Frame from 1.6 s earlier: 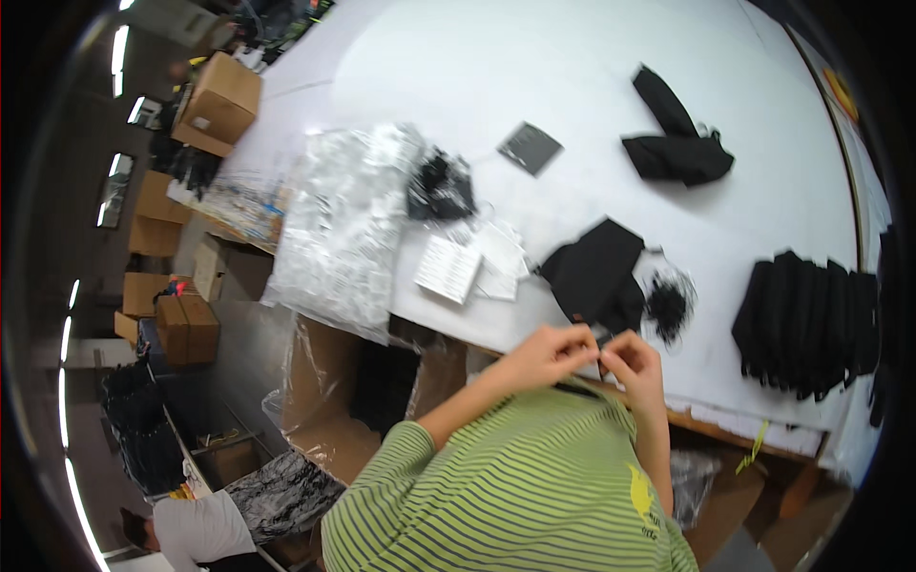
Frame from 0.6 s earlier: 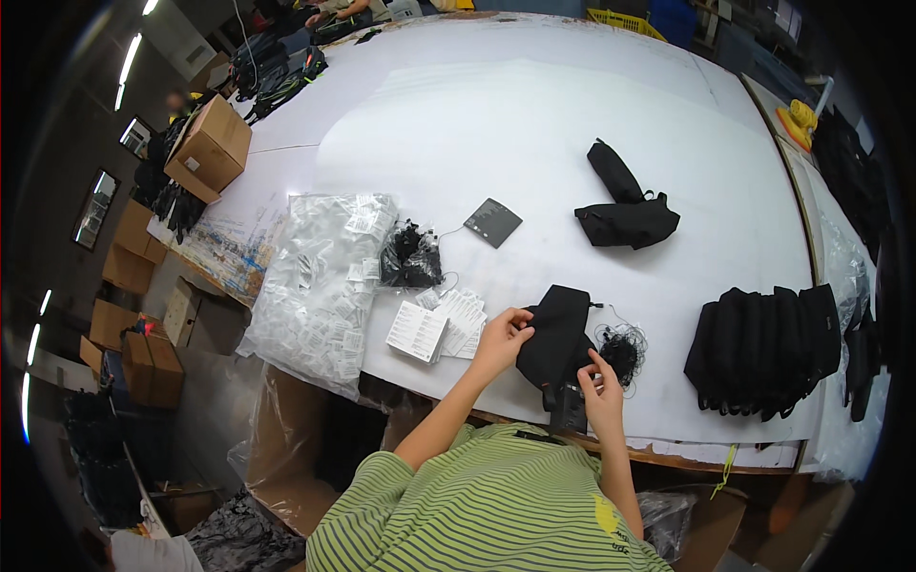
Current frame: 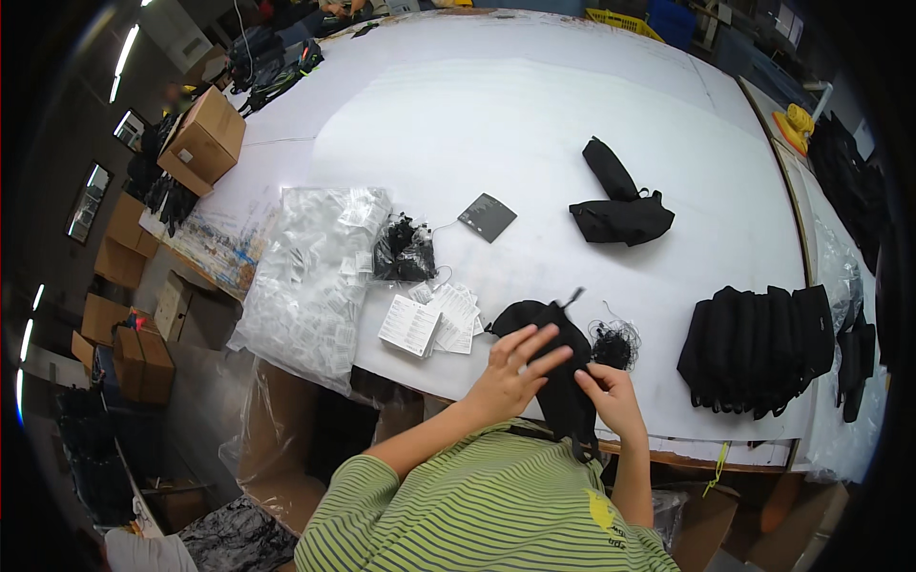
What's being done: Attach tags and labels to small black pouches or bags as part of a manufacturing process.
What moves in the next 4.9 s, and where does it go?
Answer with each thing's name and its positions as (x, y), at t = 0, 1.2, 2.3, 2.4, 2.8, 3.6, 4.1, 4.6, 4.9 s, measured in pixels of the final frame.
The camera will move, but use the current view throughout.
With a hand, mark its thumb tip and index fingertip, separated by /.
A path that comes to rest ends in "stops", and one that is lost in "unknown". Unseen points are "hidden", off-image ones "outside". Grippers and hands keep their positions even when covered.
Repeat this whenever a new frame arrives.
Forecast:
black zippered pouch: (563, 372) (554, 418) (524, 428) (522, 430) (532, 432) (544, 409) (548, 379) (520, 335) (519, 330)
dark gray hang tag with white label: hidden hidden (658, 362) (667, 357) (626, 355) hidden hidden hidden hidden
left hand: (541, 377)/(554, 348) (528, 436)/(533, 421) (497, 440)/(497, 427) (500, 443)/(501, 432) (507, 446)/(504, 436) (485, 321)/(481, 315) (480, 293)/(473, 282) (505, 354)/(525, 329) (523, 339)/(530, 324)
right hand: (582, 371)/(582, 381) (571, 405)/(561, 398) (657, 362)/(659, 365) (665, 353)/(661, 358) (641, 339)/(623, 351) (558, 446)/(580, 431) (566, 413)/(580, 404) (549, 386)/(563, 368) (547, 372)/(563, 363)

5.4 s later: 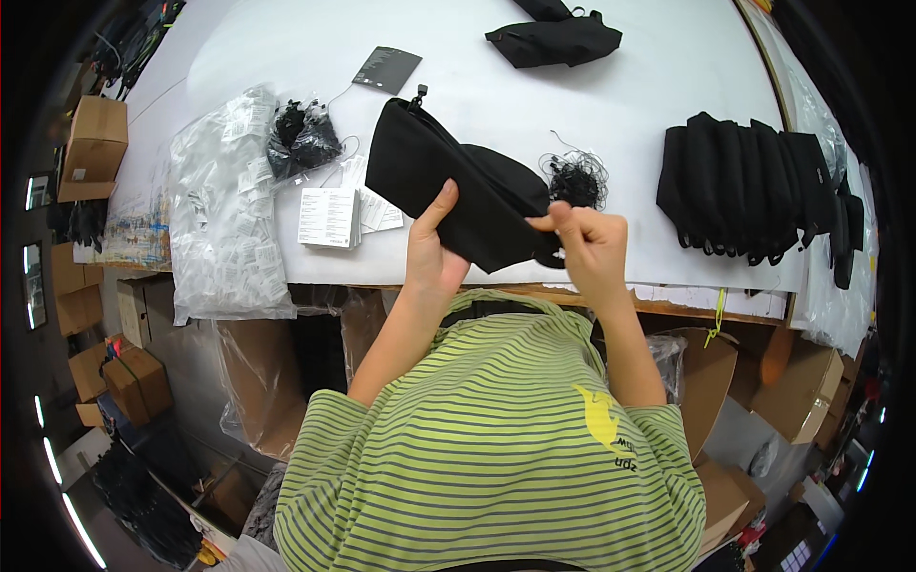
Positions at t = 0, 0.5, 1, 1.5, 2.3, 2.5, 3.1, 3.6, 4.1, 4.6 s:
black zippered pouch: (451, 186) (505, 227) (510, 231) (484, 202) (461, 183) (465, 206) (452, 180) (495, 212) (473, 189) (507, 248)
left hand: (444, 181)/(456, 168) (514, 217)/(516, 198) (518, 212)/(524, 201) (480, 175)/(496, 175) (446, 158)/(472, 157) (459, 214)/(475, 200) (467, 209)/(462, 177) (502, 246)/(507, 206) (463, 191)/(479, 183) (466, 247)/(450, 183)
right hand: (546, 204)/(540, 225) (568, 175)/(554, 164) (565, 185)/(571, 185) (532, 253)/(540, 248) (518, 263)/(526, 256) (536, 246)/(537, 239) (534, 253)/(538, 242) (561, 218)/(564, 210) (519, 288)/(501, 249) (563, 267)/(569, 215)

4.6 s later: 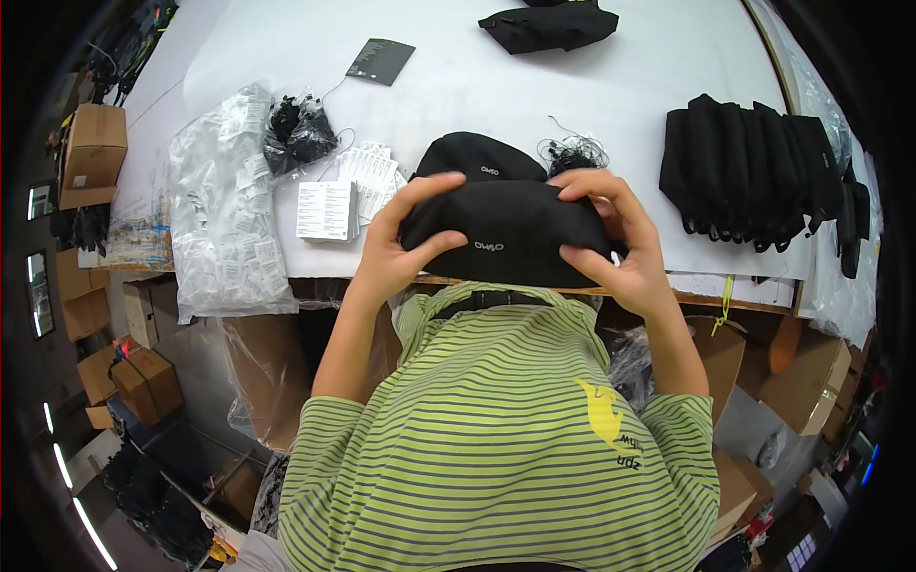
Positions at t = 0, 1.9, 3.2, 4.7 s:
black zippered pouch: (504, 233) (766, 132) stops

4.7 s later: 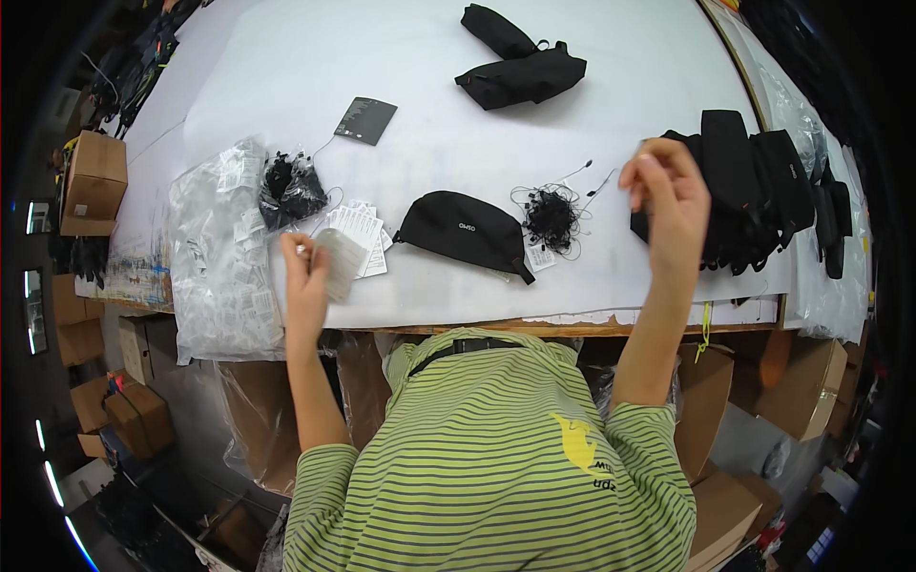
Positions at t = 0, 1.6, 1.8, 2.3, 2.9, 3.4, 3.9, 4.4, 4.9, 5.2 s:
dark gray hang tag with white label: (338, 262) (466, 284) (471, 316) (521, 273) (496, 296) (509, 275) (502, 286) (503, 291) (527, 279) (511, 299)
black string tag fastener: (603, 184) (500, 267) (487, 288) (490, 285) (494, 282) (474, 286) (498, 294) (495, 298) (486, 313) hidden
left hand: (334, 255)/(318, 248) (477, 283)/(479, 277) (471, 282)/(475, 292) (494, 262)/(508, 250) (483, 287)/(476, 284) (439, 278)/(437, 275) (487, 298)/(487, 297) (488, 300)/(481, 295) (484, 314)/(475, 308) (474, 313)/(467, 311)
right hand: (635, 161)/(629, 160) (496, 276)/(504, 268) (492, 294)/(499, 291) (533, 280)/(534, 280) (511, 289)/(513, 283) (513, 285)/(519, 275) (509, 287)/(511, 288) (503, 299)/(502, 298) (492, 314)/(494, 318) (606, 244)/(611, 224)

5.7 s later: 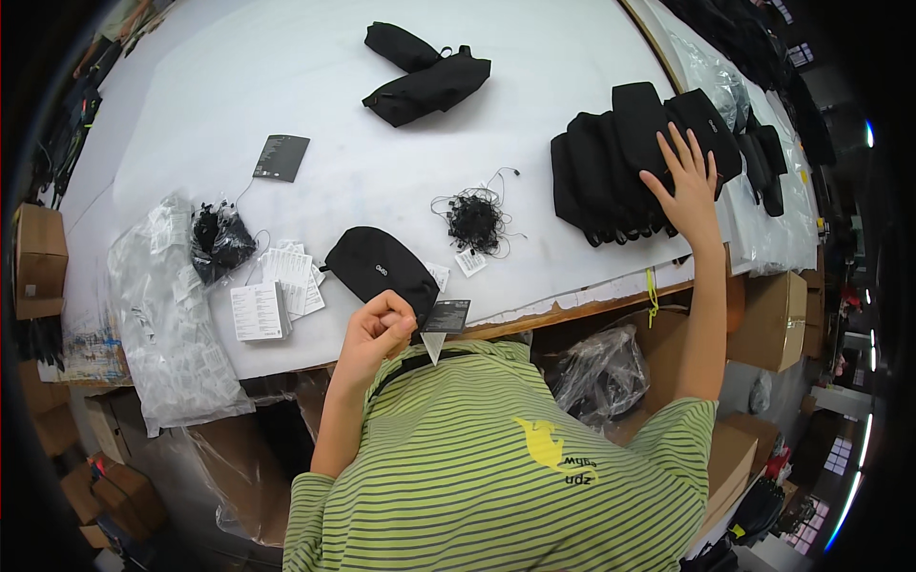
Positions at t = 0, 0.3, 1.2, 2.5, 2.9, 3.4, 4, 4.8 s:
black zippered pouch: (381, 269) (381, 269) (381, 269) (381, 269) (381, 269) (394, 271) (409, 272) (414, 342)
dark gray hang tag with white label: (445, 317) (447, 312) (455, 308) (458, 307) (459, 308) (474, 289) (466, 269) (464, 335)
left hand: (410, 319)/(406, 325) (413, 313)/(409, 320) (424, 313)/(418, 318) (434, 313)/(427, 320) (435, 316)/(428, 321) (396, 299)/(400, 279) (383, 267)/(388, 252) (391, 353)/(395, 340)
right hand: (647, 173)/(652, 149) (642, 171)/(646, 143) (656, 165)/(649, 149) (672, 165)/(648, 162) (624, 213)/(618, 202) (458, 286)/(454, 276) (455, 277)/(458, 261) (450, 345)/(452, 333)

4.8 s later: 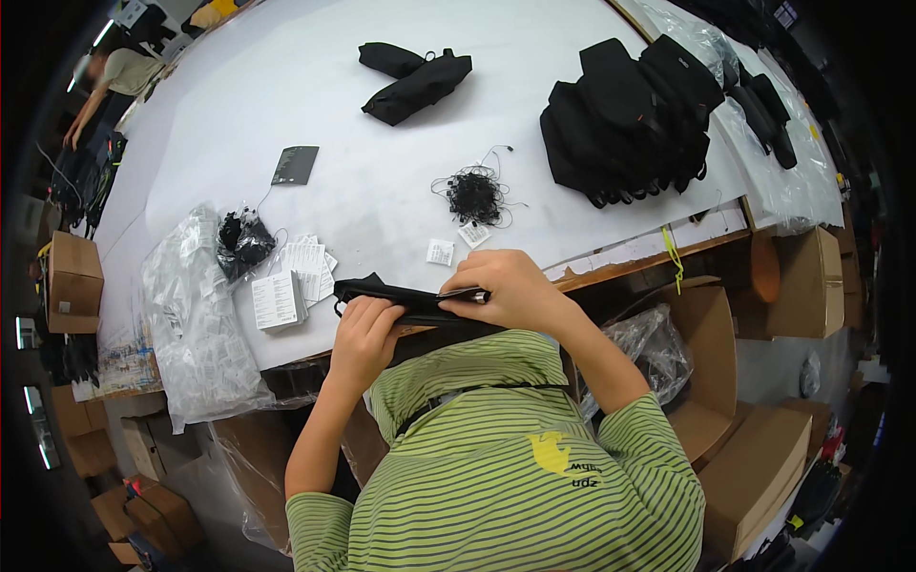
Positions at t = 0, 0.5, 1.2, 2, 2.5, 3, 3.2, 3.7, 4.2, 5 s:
black zippered pouch: (412, 303) (404, 361) (433, 378) (456, 346) (479, 323) (486, 294) (434, 275) (411, 283) (456, 316) (438, 288)
dark gray hang tag with white label: (464, 295) (543, 278) (482, 224) hidden hidden hidden hidden hidden hidden hidden
left hand: (397, 326)/(399, 309) (383, 377)/(379, 348) (418, 405)/(414, 384) (444, 296)/(444, 281) (440, 268)/(440, 245) (468, 293)/(458, 278) (401, 285)/(365, 244) (408, 279)/(400, 263) (457, 298)/(458, 285) (400, 297)/(366, 272)
right hand: (450, 305)/(452, 294) (542, 285)/(534, 277) (483, 222)/(482, 238) (496, 366)/(506, 345) (517, 344)/(538, 330) (524, 313)/(532, 299) (505, 302)/(505, 285) (487, 284)/(482, 286) (483, 254)/(488, 243) (487, 312)/(458, 284)

